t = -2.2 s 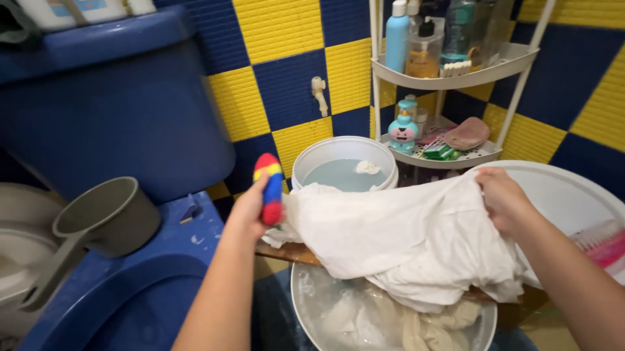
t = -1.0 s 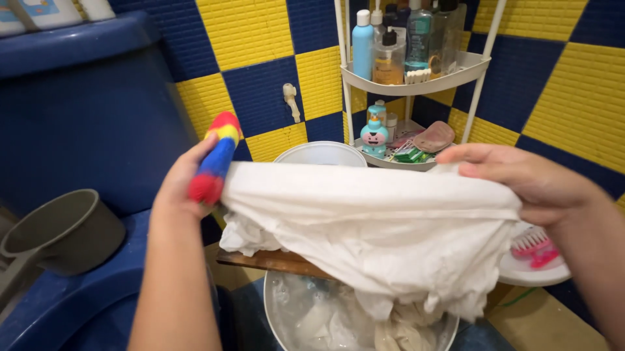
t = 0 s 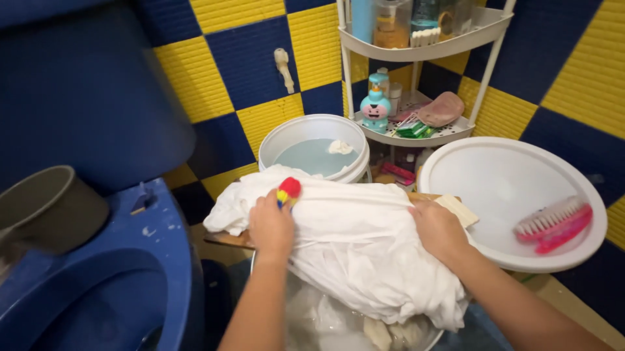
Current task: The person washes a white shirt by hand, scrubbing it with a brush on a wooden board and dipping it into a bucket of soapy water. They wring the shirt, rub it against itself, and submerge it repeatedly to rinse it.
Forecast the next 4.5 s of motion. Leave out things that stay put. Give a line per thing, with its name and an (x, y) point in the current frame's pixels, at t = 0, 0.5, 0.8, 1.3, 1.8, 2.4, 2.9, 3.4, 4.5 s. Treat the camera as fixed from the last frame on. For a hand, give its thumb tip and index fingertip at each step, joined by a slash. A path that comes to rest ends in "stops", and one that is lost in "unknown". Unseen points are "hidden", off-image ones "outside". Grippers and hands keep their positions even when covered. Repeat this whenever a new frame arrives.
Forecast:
white shirt: (352, 239) (355, 245) (351, 246) (370, 235) (361, 203) (350, 210) (361, 216) (366, 222) (365, 230)
red, yellow and blue scrubber: (287, 193) (307, 198) (272, 215) (310, 260) (197, 116) (260, 222) (342, 235) (360, 247) (295, 246)
left hand: (289, 204)/(279, 194) (315, 210)/(309, 199) (273, 215)/(262, 209) (308, 243)/(307, 245) (193, 92)/(203, 96) (259, 211)/(253, 213) (334, 239)/(326, 231) (343, 250)/(336, 245) (308, 240)/(294, 235)
right hand: (414, 210)/(418, 215) (419, 214)/(423, 221) (416, 210)/(415, 207) (421, 166)/(410, 169) (440, 147)/(437, 127) (442, 227)/(429, 210) (382, 266)/(366, 264) (387, 270)/(373, 270) (390, 275)/(384, 273)

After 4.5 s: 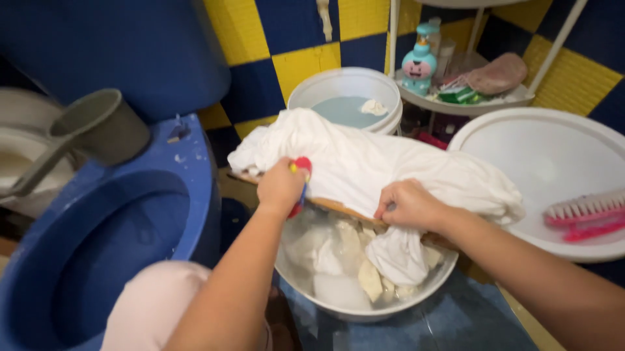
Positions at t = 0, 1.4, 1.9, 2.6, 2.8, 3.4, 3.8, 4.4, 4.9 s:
red, yellow and blue scrubber: (301, 177) (311, 172) (358, 196) (323, 171) (341, 184) (354, 191) (369, 197) (305, 172) (299, 169)
left hand: (314, 173)/(302, 168) (324, 171)/(311, 165) (357, 197)/(350, 187) (332, 172)/(321, 165) (348, 185)/(336, 175) (353, 185)/(342, 179) (373, 200)/(361, 188) (320, 172)/(311, 166) (305, 168)/(295, 163)
right hand: (387, 216)/(382, 214) (388, 214)/(383, 212) (387, 213)/(384, 210) (391, 213)/(385, 211) (390, 213)/(385, 211) (391, 213)/(385, 211) (391, 210)/(384, 209) (398, 215)/(390, 214) (400, 214)/(390, 214)

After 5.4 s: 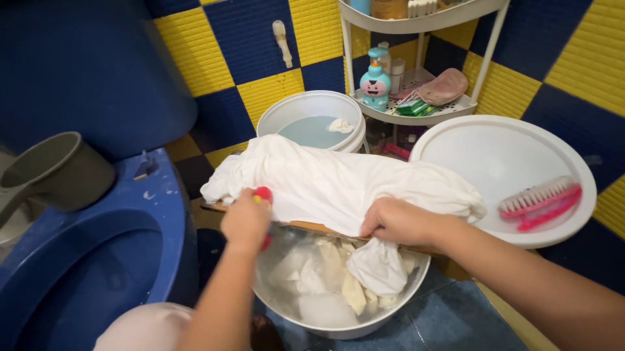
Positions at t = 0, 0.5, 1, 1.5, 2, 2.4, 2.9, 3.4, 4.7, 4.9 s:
white shirt: (342, 187) (338, 188) (344, 190) (345, 177) (316, 201) (329, 200) (341, 208) (337, 176) (355, 177) (356, 176)
red, yellow and blue scrubber: (263, 203) (258, 197) (246, 180) (204, 169) (400, 182) (241, 183) (232, 169) (179, 127) (270, 184) (250, 156)
left hand: (274, 204)/(264, 201) (263, 199)/(251, 192) (248, 158)/(253, 167) (204, 147)/(216, 154) (393, 187)/(386, 173) (242, 167)/(227, 166) (244, 144)/(252, 159) (167, 97)/(184, 103) (280, 165)/(277, 173) (250, 131)/(256, 141)
right hand: (377, 237)/(365, 236) (375, 237)/(367, 236) (422, 178)/(434, 166) (454, 119)/(437, 123) (406, 219)/(411, 210) (408, 219)/(426, 212) (376, 217)/(382, 214) (431, 83)/(425, 89) (460, 176)/(432, 169) (468, 136)/(441, 142)

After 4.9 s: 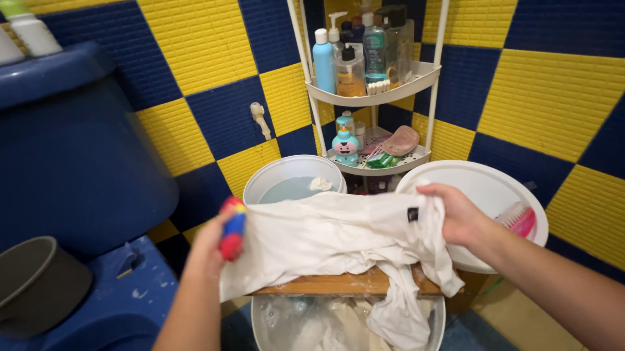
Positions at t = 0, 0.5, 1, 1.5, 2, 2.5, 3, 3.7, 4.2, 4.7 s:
white shirt: (337, 234) (325, 242) (308, 249) (308, 248) (317, 250) (369, 220) (351, 245) (327, 255) (328, 254) (334, 239)
red, yellow and blue scrubber: (232, 229) (195, 266) (394, 232) (348, 228) (213, 259) (299, 262) (325, 285) (239, 235) (234, 242) (295, 179)
left hand: (231, 206)/(237, 214) (205, 239)/(193, 234) (392, 239)/(379, 225) (315, 241)/(309, 232) (222, 253)/(203, 237) (311, 255)/(294, 237) (343, 275)/(331, 251) (242, 240)/(235, 237) (233, 245)/(229, 242) (294, 181)/(298, 168)
right hand: (423, 189)/(403, 195) (421, 236)/(406, 225) (408, 236)/(400, 245) (403, 240)/(400, 244) (403, 235)/(396, 241) (463, 136)/(441, 140) (398, 246)/(410, 235) (399, 265)/(407, 255) (401, 265)/(408, 254) (344, 141)/(332, 149)

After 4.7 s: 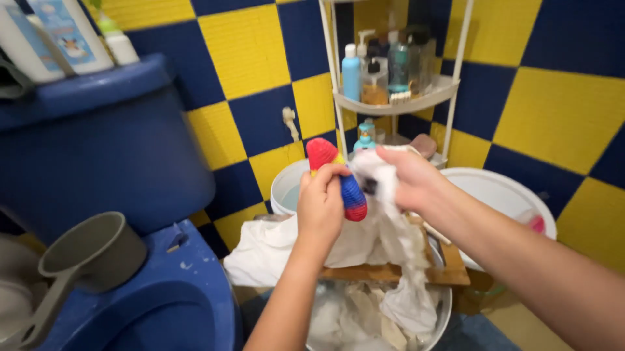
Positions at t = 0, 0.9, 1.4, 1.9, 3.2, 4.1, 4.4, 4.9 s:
white shirt: (366, 234) (404, 153) (391, 269) (369, 309) (379, 324) (362, 198) (370, 237) (376, 253)
red, yellow and blue scrubber: (338, 177) (329, 18) (341, 131) (356, 299) (352, 302) hidden hidden hidden
left hand: (337, 178)/(341, 168) (325, 58)/(337, 69) (344, 166)/(332, 148) (337, 319)/(348, 312) (333, 316)/(341, 305) (282, 85)/(294, 88) (345, 171)/(342, 170) (344, 125)/(338, 139)
right hand: (380, 147)/(368, 154) outside (458, 219)/(461, 224) (391, 333)/(391, 318) (398, 299)/(405, 296) (410, 131)/(397, 102) (402, 182)/(389, 184) (377, 194)/(364, 203)

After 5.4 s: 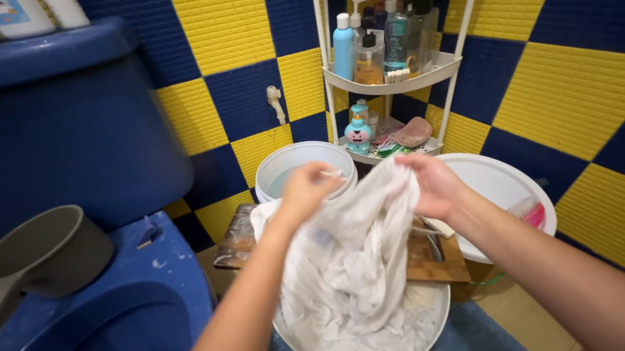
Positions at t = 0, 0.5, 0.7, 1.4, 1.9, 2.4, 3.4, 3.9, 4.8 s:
white shirt: (352, 253) (362, 242) (327, 239) (354, 250) (382, 214) (346, 226) (341, 228) (357, 241) (359, 231)
left hand: (340, 181)/(329, 170) (320, 146)/(338, 149) (402, 154)/(390, 165) (311, 185)/(298, 182) (394, 197)/(384, 159) (445, 144)/(432, 135) (442, 160)/(428, 154) (347, 149)/(335, 148) (318, 212)/(304, 196)
right hand: (396, 159)/(380, 168) (394, 166)/(374, 173) (386, 169)/(367, 173) (394, 250)/(413, 245) (510, 88)/(459, 72) (434, 151)/(418, 153) (417, 155)/(398, 159) (389, 134)/(359, 150) (435, 119)/(410, 126)

